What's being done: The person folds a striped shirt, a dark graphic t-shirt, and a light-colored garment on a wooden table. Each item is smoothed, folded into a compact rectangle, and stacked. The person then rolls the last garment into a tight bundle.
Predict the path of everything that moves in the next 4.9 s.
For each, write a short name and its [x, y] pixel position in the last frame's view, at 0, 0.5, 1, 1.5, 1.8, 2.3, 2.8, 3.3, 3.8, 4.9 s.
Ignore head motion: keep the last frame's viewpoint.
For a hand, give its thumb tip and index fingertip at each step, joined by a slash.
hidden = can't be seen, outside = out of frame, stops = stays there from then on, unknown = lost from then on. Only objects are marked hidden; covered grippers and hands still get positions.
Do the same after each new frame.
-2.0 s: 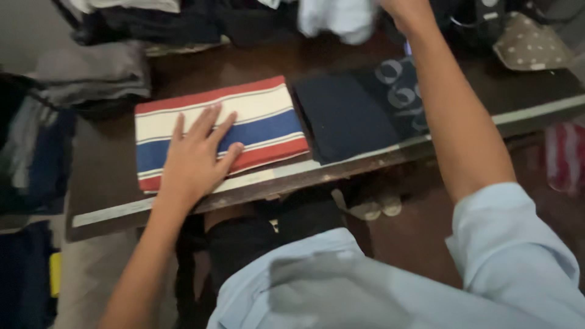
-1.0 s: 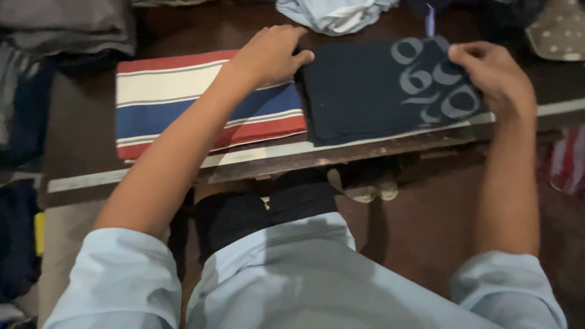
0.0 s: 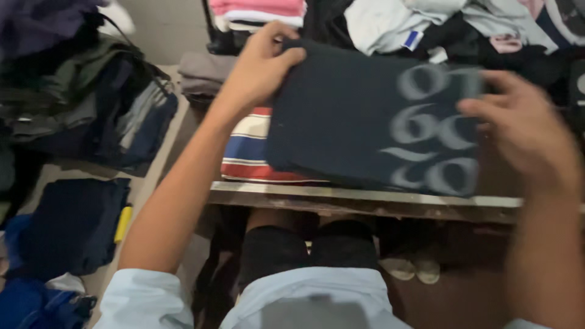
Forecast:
dark navy graphic t-shirt: [375, 119] [303, 137] [300, 137] [298, 138] [296, 138] [300, 142] [302, 144] stops
left hand: [300, 57]/[294, 46] [252, 92]/[246, 85] [246, 98]/[243, 92] [245, 98]/[245, 93] [243, 99]/[243, 93] [248, 106]/[249, 96] [248, 102]/[244, 100] [249, 99]/[243, 94] [249, 106]/[252, 102] [252, 106]/[244, 105]
right hand: [461, 109]/[471, 84] [368, 118]/[373, 106] [359, 122]/[365, 107] [359, 122]/[364, 108] [358, 115]/[361, 111] [360, 112]/[359, 116] [364, 111]/[362, 113] [361, 111]/[361, 123] [362, 115]/[361, 121] [360, 114]/[368, 132]

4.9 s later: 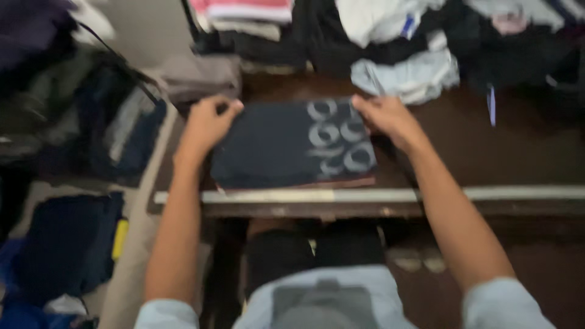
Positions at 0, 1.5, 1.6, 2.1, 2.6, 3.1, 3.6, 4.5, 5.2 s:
left hand: [240, 103]/[232, 103] [262, 103]/[256, 103] [265, 104]/[257, 104] [260, 103]/[256, 106] [262, 105]/[259, 105] [335, 108]/[331, 106] [335, 91]/[332, 94] [343, 98]/[335, 95] [355, 102]/[349, 95]
right hand: [353, 100]/[363, 119] [319, 98]/[326, 84] [313, 95]/[321, 92] [331, 95]/[346, 101] [348, 107]/[353, 120] [351, 129]/[357, 145] [356, 136]/[351, 140] [355, 151]/[354, 153] [362, 98]/[364, 109]

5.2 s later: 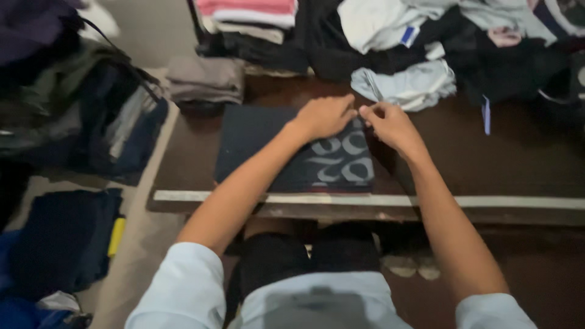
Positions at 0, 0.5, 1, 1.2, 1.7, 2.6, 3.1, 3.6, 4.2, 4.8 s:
dark navy graphic t-shirt: [298, 152] [296, 154] [293, 152] [293, 152] [293, 150] [292, 144] [290, 142] [292, 143] [284, 140] [289, 151]
left hand: [353, 113]/[348, 107] [350, 114]/[342, 113] [350, 112]/[335, 116] [350, 109]/[339, 105] [284, 112]/[268, 112] [242, 105]/[246, 102] [243, 104]/[246, 102] [245, 104]/[249, 101] [273, 109]/[267, 99] [269, 110]/[269, 111]
right hand: [360, 109]/[362, 119] [354, 110]/[357, 122] [356, 109]/[357, 119] [356, 107]/[356, 116] [353, 114]/[362, 126] [356, 117]/[357, 124] [353, 132]/[359, 144] [353, 141]/[356, 148] [290, 120]/[303, 96] [317, 113]/[337, 120]

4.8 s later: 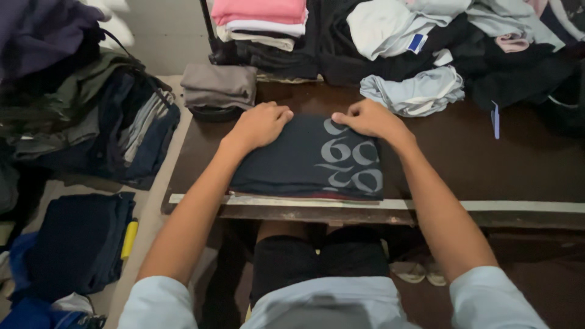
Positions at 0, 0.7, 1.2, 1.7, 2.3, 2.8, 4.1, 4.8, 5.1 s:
dark navy graphic t-shirt: [306, 155] [303, 156] [303, 162] [324, 118] [324, 153] [339, 150] [328, 159] [400, 180] [438, 173]
red, white and blue striped shirt: [309, 196] [303, 194] [302, 203] [317, 90] [329, 106] hidden [327, 203] [397, 225] [431, 236]
left hand: [289, 114]/[288, 116] [288, 119]/[276, 115] [268, 130]/[256, 116] [268, 123]/[257, 87] [278, 132]/[269, 111] [282, 112]/[270, 93] [273, 147]/[267, 126] [341, 183]/[325, 142] [375, 241]/[367, 196]
right hand: [335, 118]/[354, 126] [355, 127]/[361, 132] [360, 138]/[364, 133] [414, 114]/[417, 94] [400, 118]/[407, 86] [426, 103]/[422, 91] [391, 164]/[404, 167] [462, 178]/[472, 171] [467, 135]/[484, 117]

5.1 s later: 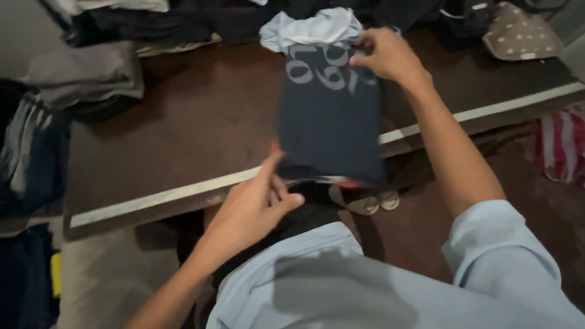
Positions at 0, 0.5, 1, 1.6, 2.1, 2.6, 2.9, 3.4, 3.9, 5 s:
dark navy graphic t-shirt: [331, 110] [348, 121] [424, 133] [469, 116] [449, 92] [437, 87] [460, 73] stops
red, white and blue striped shirt: [329, 180] [302, 150] [371, 134] [414, 115] [402, 129] [397, 133] [415, 108] stops
left hand: [292, 196]/[274, 154] [316, 132]/[294, 105] [390, 147]/[371, 112] [437, 130]/[414, 104] [412, 110]/[388, 86] [405, 111]/[373, 83] [409, 110]/[407, 73] [384, 68]/[385, 50] [423, 40]/[440, 24] [436, 44]/[446, 35]
right hand: [354, 63]/[365, 41] [376, 118]/[389, 116] [453, 139]/[461, 139] [490, 110]/[504, 111] [457, 81]/[481, 62] [448, 76]/[469, 54] [441, 102]/[469, 72] [422, 147]/[451, 107] [472, 85]/[506, 69] [434, 96]/[491, 87]

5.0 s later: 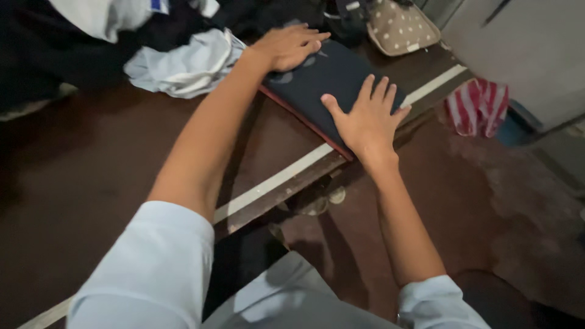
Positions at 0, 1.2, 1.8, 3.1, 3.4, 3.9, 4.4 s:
dark navy graphic t-shirt: [331, 84] [331, 84] [331, 84] [331, 84] [318, 79] [323, 84] [324, 84]
left hand: [317, 44]/[325, 33] [284, 111]/[285, 105] [279, 102]/[287, 90] [269, 83]/[268, 71] [271, 85]/[276, 65] [250, 60]/[243, 50] [259, 54]/[248, 39]
right hand: [326, 99]/[375, 78] [329, 140]/[328, 120] [350, 126]/[330, 103] [381, 88]/[382, 82] [359, 76]/[375, 70] [366, 74]/[386, 63] [374, 72]/[386, 60]

